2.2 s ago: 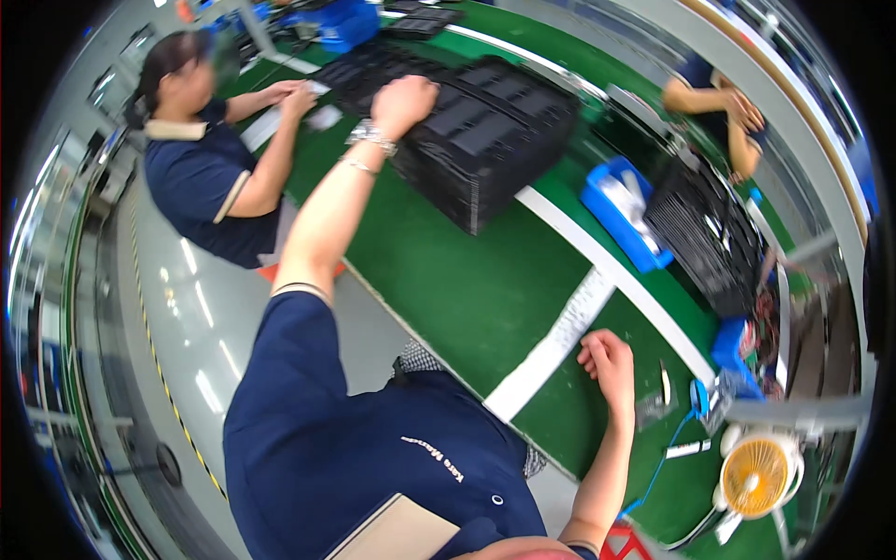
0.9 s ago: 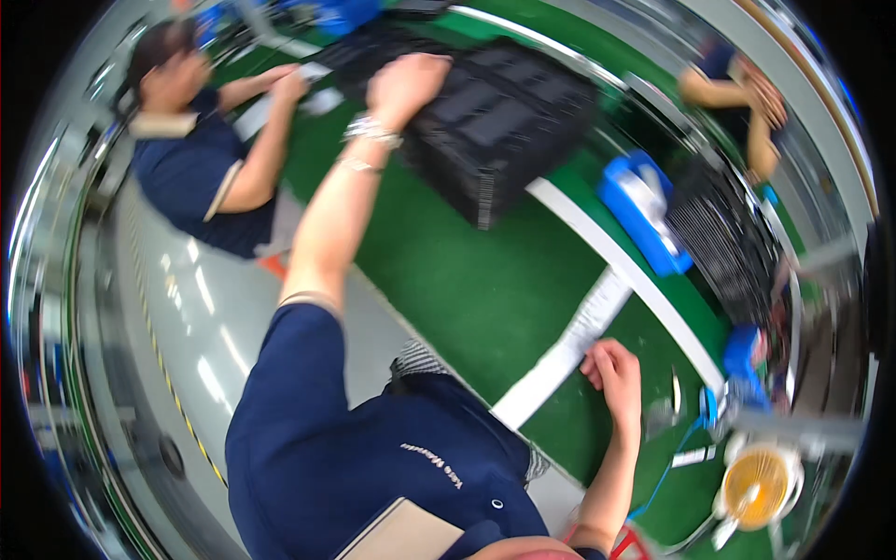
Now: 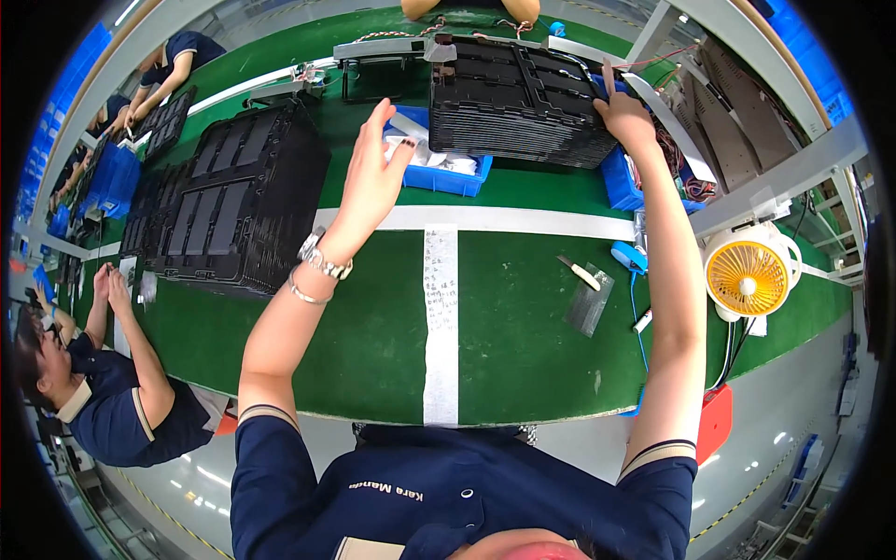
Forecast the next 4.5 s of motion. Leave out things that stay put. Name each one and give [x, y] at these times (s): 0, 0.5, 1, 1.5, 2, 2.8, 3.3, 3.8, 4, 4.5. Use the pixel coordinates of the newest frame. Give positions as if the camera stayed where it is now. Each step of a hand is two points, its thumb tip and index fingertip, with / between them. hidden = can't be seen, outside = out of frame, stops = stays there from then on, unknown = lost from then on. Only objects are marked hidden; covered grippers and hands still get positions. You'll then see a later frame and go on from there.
black plastic tray with white label: [515, 77] [525, 65] [596, 61] [640, 191] [621, 209] [636, 219] [668, 198] [689, 250] [716, 230] [629, 102]
black plastic tray of panels: hidden hidden [514, 76] [508, 75] [514, 76] [526, 55] [443, 71] [422, 154] [412, 215] [392, 368]
left hand: [409, 143]/[384, 100] [410, 118]/[406, 105] [438, 84]/[451, 91] [467, 75]/[460, 85] [466, 70]/[452, 77] [491, 23]/[491, 29] [384, 62]/[389, 61] [364, 157]/[368, 156] [363, 217]/[370, 214] [359, 351]/[367, 335]
right hand: [592, 101]/[612, 110] [615, 74]/[611, 74] [693, 116]/[689, 113] [715, 268]/[705, 253] [691, 266]/[680, 254] [706, 281]/[706, 268] [714, 269]/[708, 256] [746, 319]/[752, 312] [764, 310]/[760, 291] [707, 183]/[697, 172]

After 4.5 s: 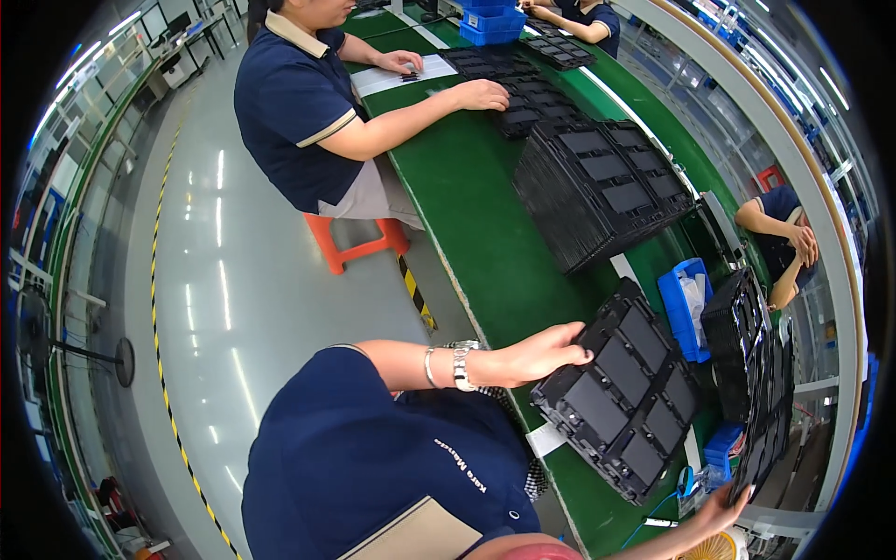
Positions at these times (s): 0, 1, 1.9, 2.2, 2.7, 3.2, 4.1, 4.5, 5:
black plastic tray with white label: [769, 413] [751, 364] stops
black plastic tray of panels: [619, 392] [589, 377] [596, 382] [591, 398] [603, 404] stops
small cream-handled blade tool: [664, 466] [664, 466] [664, 466] [664, 466] [664, 466] [684, 449] [638, 408] [625, 405] [622, 405]
dark gray rectangular panel: [680, 395] [640, 372] [650, 360] [631, 357] [623, 353] stops
dark gray rectangular panel: [664, 426] [627, 402] [638, 396] [635, 391] [634, 383] stops
dark gray rectangular panel: [643, 458] [612, 433] [625, 431] [635, 424] [642, 409] stops
dark gray rectangular panel: [643, 336] [602, 329] [600, 338] [575, 377] [586, 394] stops
left hand: [590, 356]/[597, 354] [554, 359]/[559, 355] [542, 383]/[551, 359] [523, 433]/[529, 434] [564, 388]/[589, 368] [558, 417]/[585, 389] [632, 397]/[632, 390] [627, 400]/[624, 394] [623, 399]/[621, 396]
right hand: [745, 495]/[746, 485] [722, 419]/[717, 405] [661, 413]/[655, 409] [662, 387]/[660, 390] [665, 457]/[675, 455] [679, 454]/[685, 442] [635, 409]/[636, 407] [622, 406]/[623, 406] [618, 406]/[621, 412]

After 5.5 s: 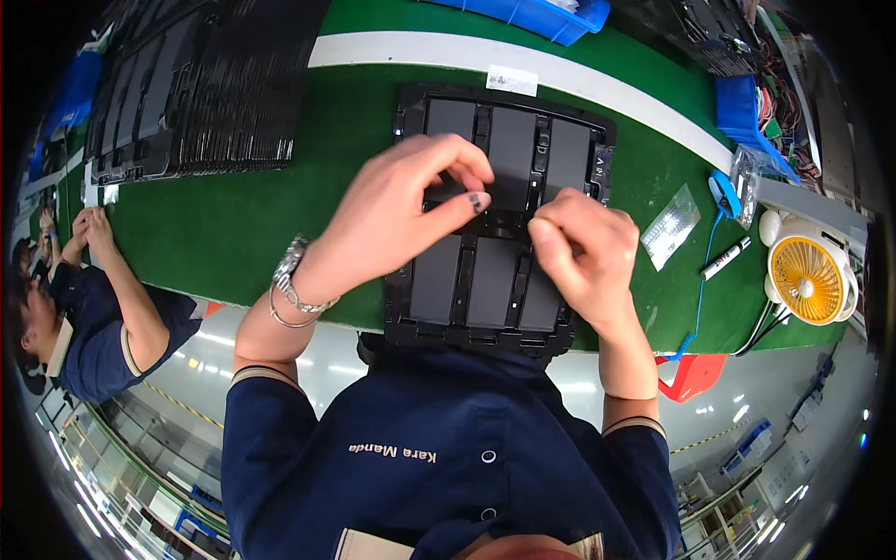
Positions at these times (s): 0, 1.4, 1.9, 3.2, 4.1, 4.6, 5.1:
small cream-handled blade tool: [533, 218] hidden hidden [517, 224] stops
dark gray rectangular panel: [448, 132] [452, 131] [413, 116] [489, 172] [494, 176] hidden hidden
left hand: [471, 205]/[476, 180] [442, 171]/[438, 89] [431, 164]/[451, 143] [485, 236]/[494, 219] [474, 239]/[484, 221] unknown
right hand: [530, 220]/[545, 231] [554, 170]/[545, 192] [524, 177]/[524, 190] [516, 228]/[514, 233] stops

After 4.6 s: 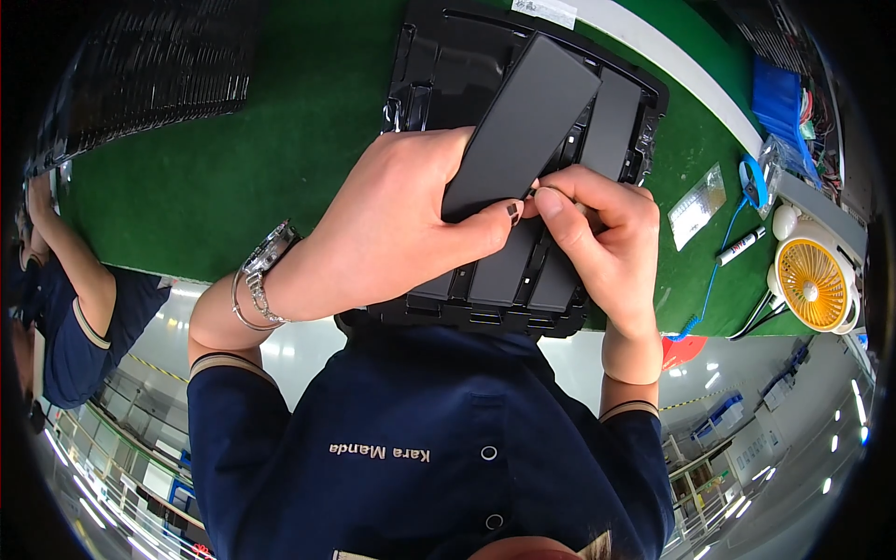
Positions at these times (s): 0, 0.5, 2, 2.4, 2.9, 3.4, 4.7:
small cream-handled blade tool: [536, 192] [534, 191] [573, 173] [558, 176] [529, 203] [523, 201] [595, 167]
right hand: [539, 196]/[535, 198] [538, 196]/[533, 198] [586, 171]/[576, 179] [570, 178]/[562, 183] [524, 208]/[527, 202] [515, 213]/[529, 215] [607, 176]/[594, 196]

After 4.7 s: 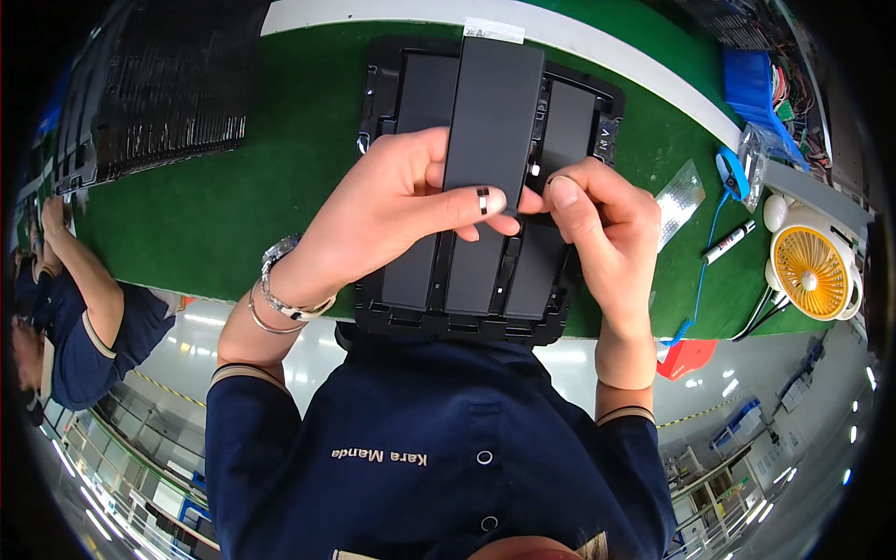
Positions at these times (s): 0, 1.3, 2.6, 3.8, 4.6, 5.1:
small cream-handled blade tool: [546, 176] [527, 190] [602, 147] [503, 209] [698, 202] [654, 180]
dark gray rectangular panel: [568, 129] [568, 129] [568, 129] [568, 129] [573, 145] [548, 123]
left hand: [497, 191]/[517, 150] [480, 217]/[500, 194] [466, 164]/[482, 100] [500, 204]/[486, 185] [548, 175]/[579, 124] [541, 137]/[526, 78]
right hand: [556, 183]/[550, 204] [529, 194]/[520, 209] [610, 143]/[602, 144] [499, 214]/[515, 217] [714, 163]/[684, 195] [654, 176]/[633, 210]

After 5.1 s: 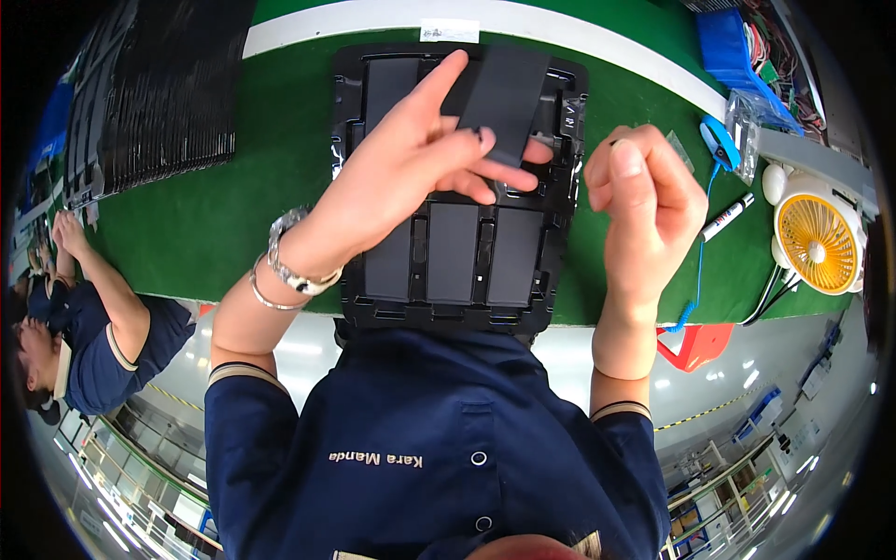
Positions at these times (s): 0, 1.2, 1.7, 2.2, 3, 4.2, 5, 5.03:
small cream-handled blade tool: [613, 146] [505, 170] [498, 167] [493, 177] [484, 195] [496, 199] [480, 203] [481, 203]
dark gray rectangular panel: [503, 106] [465, 124] [462, 121] [516, 121] [530, 119] stops
dark gray rectangular panel: [388, 259] [388, 259] [388, 259] [388, 259] [388, 259] [377, 252] [429, 159] [430, 160]
left hand: [492, 120]/[484, 68] [466, 200]/[482, 179] [461, 196]/[477, 176] [505, 159]/[508, 147] [459, 199]/[465, 79] [381, 286]/[366, 201] [442, 225]/[461, 213] [442, 225]/[461, 213]
right hand: [610, 140]/[597, 181] [505, 174]/[498, 191] [500, 170]/[505, 179] [636, 104]/[612, 121] [483, 203]/[495, 203] [492, 203]/[506, 222] [485, 208]/[483, 219] [487, 205]/[484, 218]

